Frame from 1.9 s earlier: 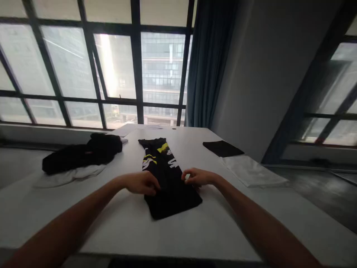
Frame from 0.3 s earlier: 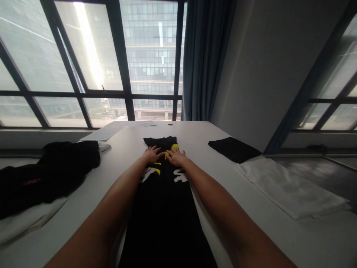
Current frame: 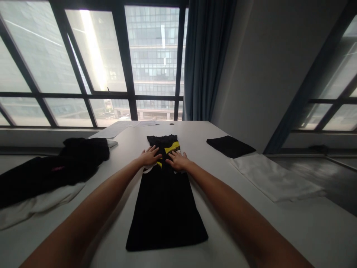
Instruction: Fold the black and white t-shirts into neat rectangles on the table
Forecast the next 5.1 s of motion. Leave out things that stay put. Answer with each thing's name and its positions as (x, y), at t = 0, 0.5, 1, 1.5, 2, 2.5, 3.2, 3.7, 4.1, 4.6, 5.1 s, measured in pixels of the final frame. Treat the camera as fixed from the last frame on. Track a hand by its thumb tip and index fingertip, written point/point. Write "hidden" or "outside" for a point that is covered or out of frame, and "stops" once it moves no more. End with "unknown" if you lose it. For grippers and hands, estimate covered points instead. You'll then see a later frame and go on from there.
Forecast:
black t-shirt with white and yellow print: (165, 175) (165, 183) (164, 188) (165, 193) (164, 194) (164, 190) (164, 185) (164, 185) (162, 183) (169, 200) (169, 202)
left hand: (162, 155)/(159, 149) (162, 209)/(165, 190) (163, 229)/(159, 230) (158, 257)/(158, 232) (140, 267)/(140, 256) (131, 226)/(143, 220) (141, 188)/(145, 180) (152, 205)/(155, 185) (130, 220)/(142, 196) (136, 225)/(144, 217) (140, 208)/(146, 203)
right hand: (165, 159)/(168, 153) (167, 200)/(170, 181) (172, 201)/(173, 185) (179, 219)/(167, 205) (177, 219)/(173, 217) (202, 213)/(187, 206) (190, 184)/(185, 179) (181, 197)/(178, 182) (200, 199)/(186, 184) (201, 206)/(193, 205) (200, 204)/(190, 199)

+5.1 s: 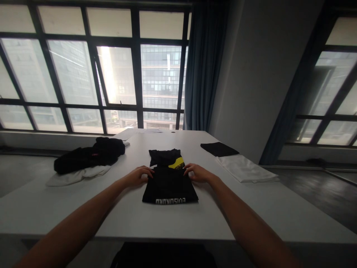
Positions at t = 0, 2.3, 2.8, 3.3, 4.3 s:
black t-shirt with white and yellow print: (169, 177) (172, 161) (238, 160) (243, 165) (241, 166)
black t-shirt with pink lettering: (91, 156) (91, 156) (91, 156) (91, 156) (138, 156)
left hand: (150, 179)/(153, 178) (155, 171)/(156, 163) (160, 179)/(161, 174) (147, 167)/(147, 163) (159, 167)/(160, 159)
right hand: (189, 179)/(183, 176) (179, 148)/(180, 145) (253, 153)/(261, 148) (221, 161)/(224, 162) (186, 170)/(186, 158)

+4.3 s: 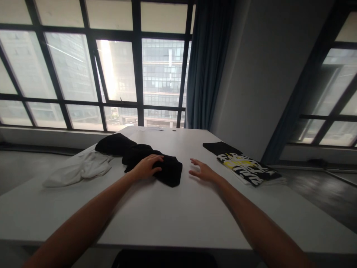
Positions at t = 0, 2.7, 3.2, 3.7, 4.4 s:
black t-shirt with pink lettering: (139, 158) (153, 154) (150, 154) (152, 155) (149, 158)
left hand: (161, 168)/(162, 159) (132, 155)/(128, 154) unknown
right hand: (190, 172)/(189, 159) (188, 169)/(189, 165) (169, 161)/(175, 148) (186, 148)/(187, 145) (192, 184)/(187, 179)

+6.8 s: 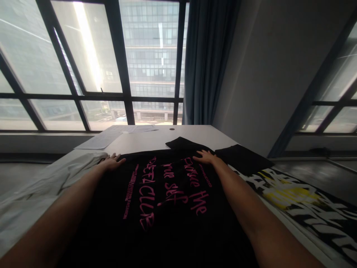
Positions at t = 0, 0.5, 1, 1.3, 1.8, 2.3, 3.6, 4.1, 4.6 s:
black t-shirt with pink lettering: (165, 197) (165, 215) (165, 257) (163, 245) (163, 267) outside (162, 224) (160, 225) (156, 215)
right hand: (192, 157)/(197, 151) (209, 188)/(205, 179) outside/(274, 267) outside/(265, 245) outside outside (272, 238)/(254, 208) (279, 233)/(261, 219) (251, 220)/(247, 196)

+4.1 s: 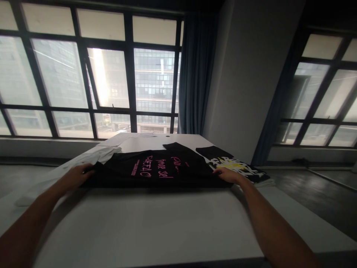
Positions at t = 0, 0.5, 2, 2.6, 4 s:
black t-shirt with pink lettering: (156, 169) (154, 176) (154, 175) (153, 169) (160, 176)
right hand: (216, 179)/(211, 176) (204, 174)/(206, 166) (189, 164)/(186, 161) (184, 170)/(186, 164) unknown

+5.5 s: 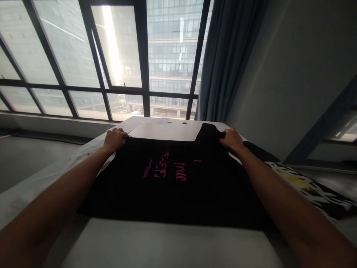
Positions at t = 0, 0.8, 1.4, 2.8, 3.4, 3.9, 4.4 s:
black t-shirt with pink lettering: (174, 179) (172, 188) (175, 190) (174, 181) (166, 179) (159, 171) (163, 173)
left hand: (126, 138)/(128, 137) (108, 164)/(116, 160) (108, 164)/(118, 161) (125, 168)/(124, 164) (120, 170)/(119, 171) (120, 176)/(126, 171) (112, 183)/(122, 182)
right hand: (219, 139)/(222, 134) (243, 186)/(234, 176) (246, 197)/(239, 187) unknown

